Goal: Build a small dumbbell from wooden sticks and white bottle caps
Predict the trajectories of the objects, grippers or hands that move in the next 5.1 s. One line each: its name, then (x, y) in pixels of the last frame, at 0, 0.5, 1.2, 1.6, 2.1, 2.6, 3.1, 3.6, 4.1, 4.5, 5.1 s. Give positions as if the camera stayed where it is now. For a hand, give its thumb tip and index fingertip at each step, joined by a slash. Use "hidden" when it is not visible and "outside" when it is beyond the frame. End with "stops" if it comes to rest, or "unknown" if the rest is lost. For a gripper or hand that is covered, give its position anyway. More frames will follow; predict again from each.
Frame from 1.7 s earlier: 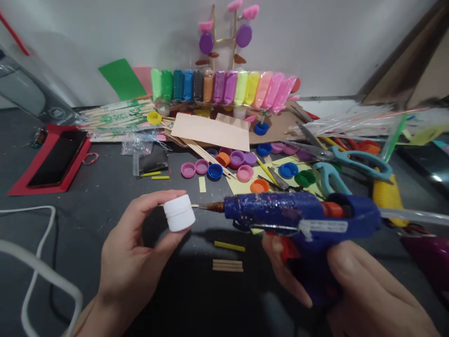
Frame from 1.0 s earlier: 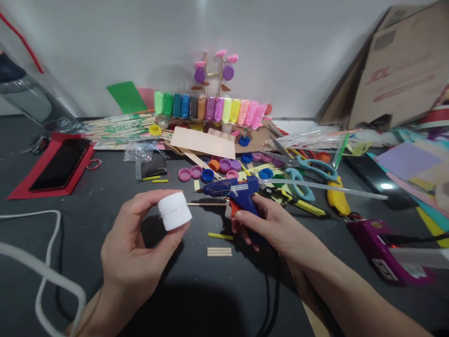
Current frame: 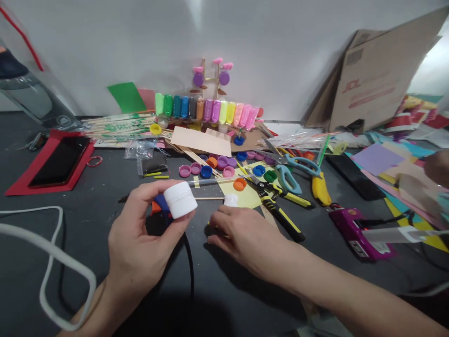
stacked white bottle caps: (180, 199) (197, 213) (212, 221) (212, 221) (211, 221) (210, 221) stops
bundle of short wooden sticks: (218, 231) (219, 222) (235, 217) (235, 217) (233, 212) (232, 213) (231, 214) (231, 214) (230, 214) (226, 217) (228, 219)
left hand: (186, 207)/(177, 185) (194, 218)/(197, 197) (211, 225)/(213, 210) (212, 226)/(212, 211) (212, 226)/(212, 213) (209, 226)/(210, 208) (209, 225)/(209, 210) (208, 225)/(209, 209) (208, 225)/(209, 210) (205, 225)/(208, 213) (211, 231)/(211, 215)
right hand: (208, 234)/(213, 234) (228, 221)/(225, 228) (239, 210)/(235, 213) (236, 212)/(233, 216) (226, 210)/(231, 218) (227, 207)/(232, 222) (227, 207)/(231, 222) (225, 209)/(232, 222) (225, 210)/(232, 223) (227, 206)/(233, 221) (226, 213)/(233, 224)

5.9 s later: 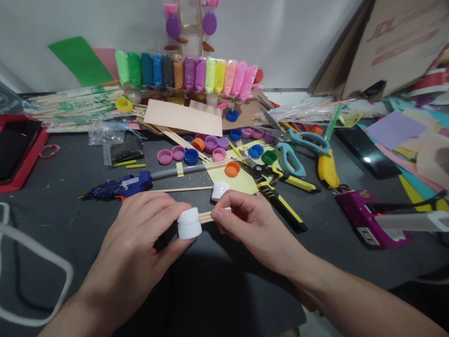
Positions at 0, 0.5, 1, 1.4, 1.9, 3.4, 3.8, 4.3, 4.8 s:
stacked white bottle caps: (189, 223) (189, 224) (189, 223) (190, 224) (190, 224) (190, 225) (189, 223) (193, 228) (194, 237)
bundle of short wooden sticks: (212, 215) (212, 216) (212, 216) (212, 216) (212, 216) (212, 216) (212, 217) (213, 221) (215, 229)
left hand: (193, 230)/(191, 211) (193, 230)/(192, 211) (193, 231)/(193, 212) (194, 231)/(193, 211) (193, 232)/(193, 212) (193, 231)/(193, 212) (195, 232)/(192, 211) (192, 234)/(195, 216) (194, 239)/(198, 227)
right hand: (210, 210)/(218, 224) (210, 210)/(218, 224) (210, 210)/(217, 223) (211, 210)/(218, 223) (211, 210)/(216, 222) (209, 212)/(216, 222) (208, 209)/(219, 224) (209, 216)/(217, 233) (200, 232)/(214, 240)

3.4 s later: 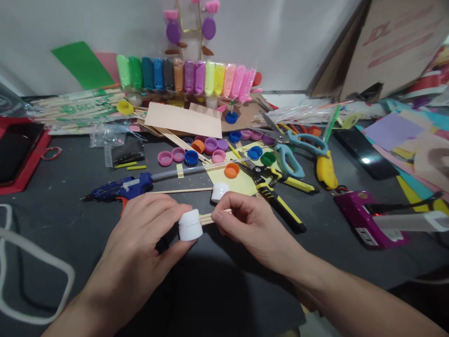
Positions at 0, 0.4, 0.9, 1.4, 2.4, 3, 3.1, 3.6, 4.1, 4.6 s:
stacked white bottle caps: (190, 226) (190, 224) (193, 229) (194, 238) (193, 240) (193, 240) (193, 240) (193, 240) (194, 241) (190, 234)
bundle of short wooden sticks: (212, 217) (212, 218) (213, 222) (215, 230) (213, 232) (213, 232) (213, 232) (213, 232) (214, 234) (212, 228)
stacked white bottle caps: (220, 192) (220, 192) (220, 192) (220, 192) (220, 192) (220, 192) (220, 192) (220, 192) (224, 187) (233, 178)
left hand: (194, 232)/(193, 213) (195, 233)/(192, 212) (192, 235)/(195, 217) (194, 240)/(198, 228) (201, 247)/(196, 219) (153, 216)/(161, 206) (137, 211)/(144, 200) (102, 209)/(112, 193) (204, 258)/(208, 218) (194, 245)/(203, 231)
right hand: (209, 213)/(216, 223) (208, 210)/(219, 225) (208, 218)/(217, 234) (200, 232)/(214, 241) (235, 195)/(238, 205) (266, 170)/(261, 180) (257, 174)/(253, 184) (232, 187)/(231, 179) (229, 197)/(220, 176) (241, 190)/(233, 165)

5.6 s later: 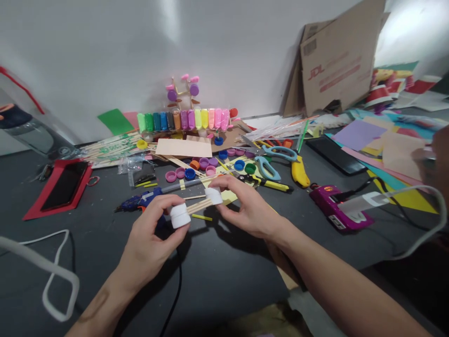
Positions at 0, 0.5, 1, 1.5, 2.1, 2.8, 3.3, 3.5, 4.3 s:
stacked white bottle caps: (180, 215) (179, 213) (180, 214) (181, 215) (179, 215) (186, 235) (190, 236) stops
bundle of short wooden sticks: (199, 206) (197, 206) (198, 208) (198, 208) (199, 207) (209, 223) stops
left hand: (182, 218)/(183, 203) (183, 216)/(185, 203) (185, 217)/(186, 203) (186, 218)/(188, 202) (185, 219)/(186, 202) (190, 234)/(193, 212) (192, 234)/(198, 214) stops
right hand: (220, 203)/(209, 190) (220, 205)/(207, 193) (220, 206)/(207, 195) (219, 207)/(207, 196) (217, 205)/(209, 198) (209, 220)/(217, 222) (208, 217)/(214, 226) stops

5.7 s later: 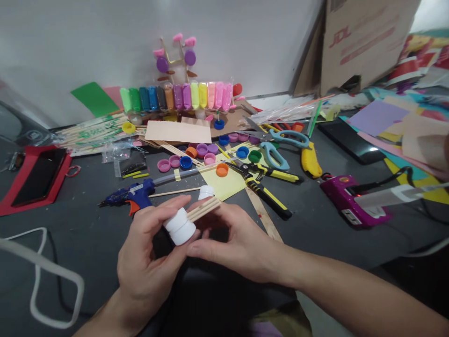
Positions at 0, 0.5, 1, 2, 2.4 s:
stacked white bottle caps: (180, 227) (181, 230) (180, 230) (181, 229) (189, 224)
left hand: (191, 234)/(177, 210) (195, 238)/(174, 220) (198, 240)/(175, 217) (192, 233)/(177, 223) (198, 243)/(183, 213)
right hand: (181, 249)/(183, 229) (183, 245)/(188, 231) (184, 249)/(191, 237) (185, 246)/(182, 229) (195, 238)/(190, 218)

